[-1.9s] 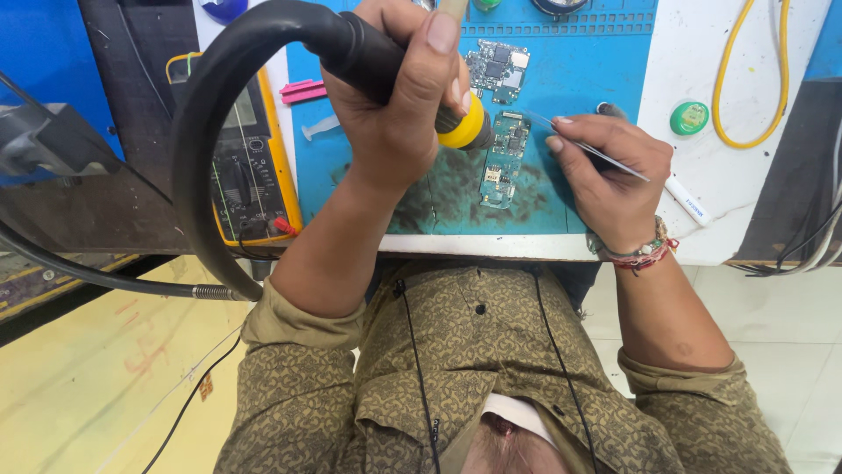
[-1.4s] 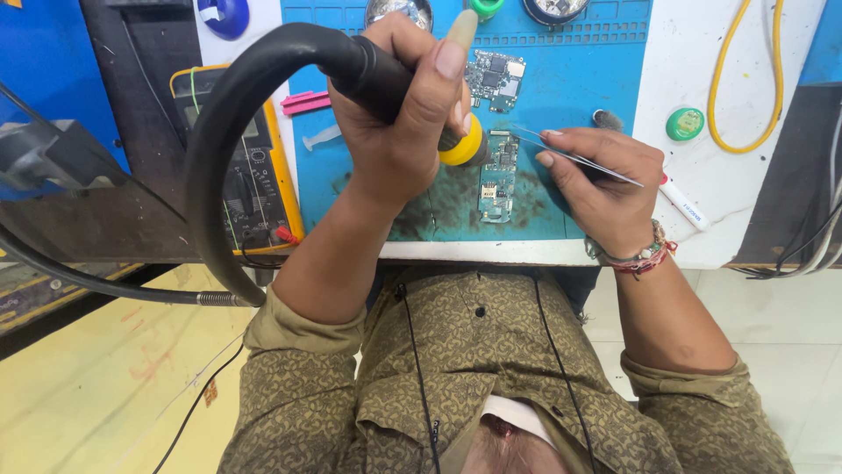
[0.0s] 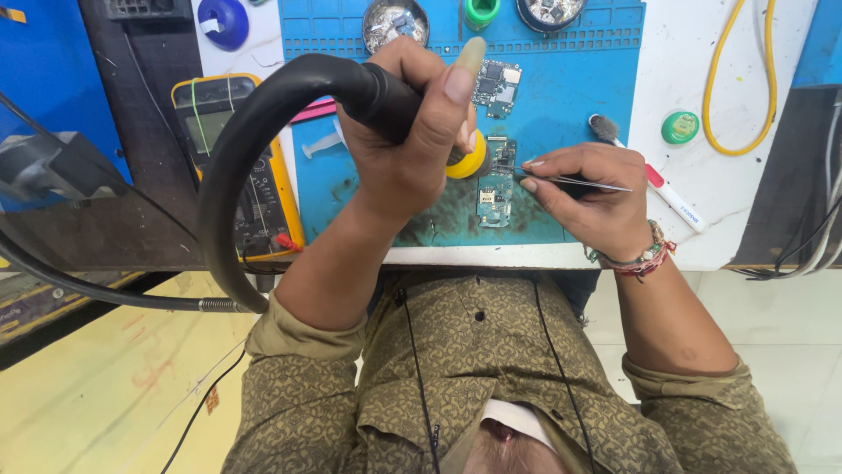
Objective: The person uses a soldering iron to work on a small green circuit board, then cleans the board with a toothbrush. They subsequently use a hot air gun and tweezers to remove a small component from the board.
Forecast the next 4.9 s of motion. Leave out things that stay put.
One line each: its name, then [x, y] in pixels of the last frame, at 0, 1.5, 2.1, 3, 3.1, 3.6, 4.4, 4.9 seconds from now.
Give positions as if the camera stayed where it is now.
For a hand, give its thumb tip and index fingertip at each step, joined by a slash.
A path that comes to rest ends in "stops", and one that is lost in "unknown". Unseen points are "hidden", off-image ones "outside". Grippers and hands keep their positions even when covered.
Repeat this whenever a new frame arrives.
left hand: [462, 77]/[444, 112] [464, 92]/[450, 123] [455, 79]/[441, 114] [455, 71]/[439, 110] [453, 75]/[437, 108] [438, 71]/[432, 98] [469, 69]/[452, 102] [467, 71]/[448, 107]

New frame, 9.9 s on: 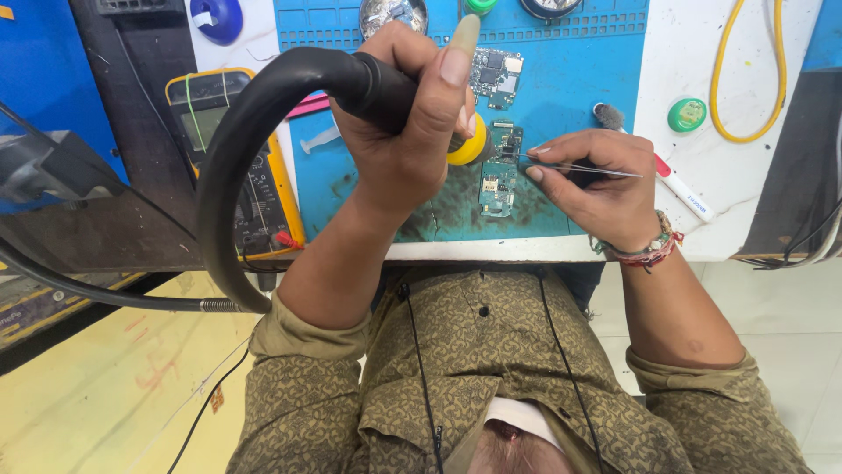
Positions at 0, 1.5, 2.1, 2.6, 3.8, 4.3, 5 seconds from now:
black and yellow hot air gun: [399, 100] [398, 103] [410, 116] [402, 110] [400, 110] [398, 110] [376, 111]
metal tweezers: [578, 167] [577, 168] [576, 169] [575, 169] [574, 170] [574, 170] [603, 147]
left hand: [458, 60]/[441, 100] [460, 64]/[443, 103] [471, 78]/[452, 115] [465, 71]/[444, 110] [462, 72]/[445, 106] [460, 72]/[443, 107] [421, 65]/[411, 91]
right hand: [536, 171]/[543, 158] [535, 171]/[541, 159] [534, 173]/[540, 160] [534, 171]/[541, 161] [533, 171]/[539, 161] [534, 171]/[540, 159] [565, 142]/[575, 138]

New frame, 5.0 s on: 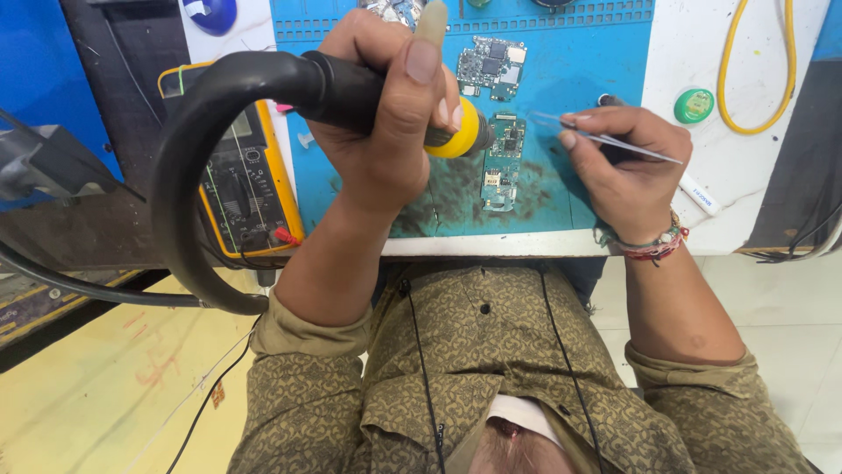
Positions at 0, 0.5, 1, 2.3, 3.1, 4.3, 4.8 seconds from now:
black and yellow hot air gun: [375, 103] [380, 103] [380, 102] [407, 107] [407, 108] [402, 109] [414, 109]
metal tweezers: [609, 140] [611, 131] [614, 132] [597, 150] [590, 157] [563, 235] [582, 177]
narrow green circuit board: [503, 162] [503, 162] [503, 162] [503, 162] [496, 171] [476, 170] [476, 170]
tiny black chip: [533, 115] [540, 104] stops
left hand: [421, 55]/[411, 82] [433, 56]/[422, 90] [437, 58]/[424, 92] [467, 65]/[455, 101] [469, 65]/[454, 105] [465, 63]/[447, 107] [480, 71]/[460, 110]
right hand: [570, 135]/[580, 130] [576, 123]/[587, 119] [579, 121]/[593, 118] [554, 145]/[562, 133] [547, 154]/[557, 145] [522, 211]/[530, 207] [553, 164]/[565, 150]

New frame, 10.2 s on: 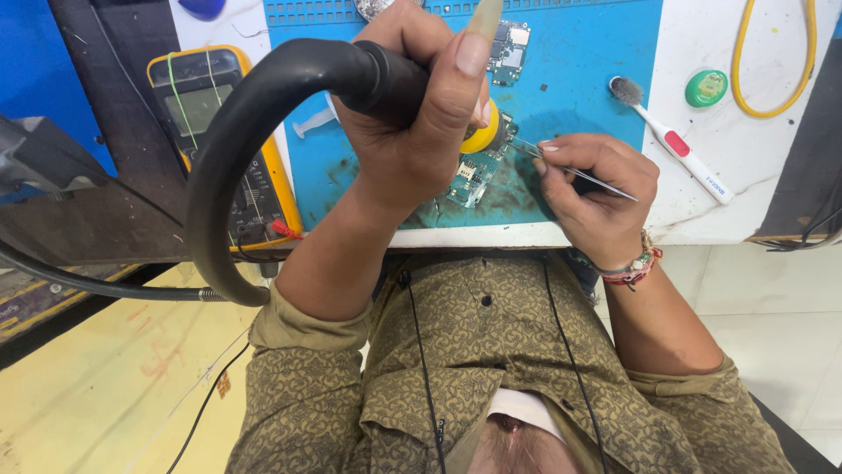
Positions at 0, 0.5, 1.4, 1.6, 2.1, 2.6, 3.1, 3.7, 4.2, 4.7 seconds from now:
left hand: [476, 50]/[454, 82] [482, 51]/[458, 96] [480, 52]/[458, 85] [479, 53]/[457, 85] [476, 50]/[454, 79] [482, 56]/[461, 98] [481, 56]/[464, 93] [475, 53]/[456, 82] stops

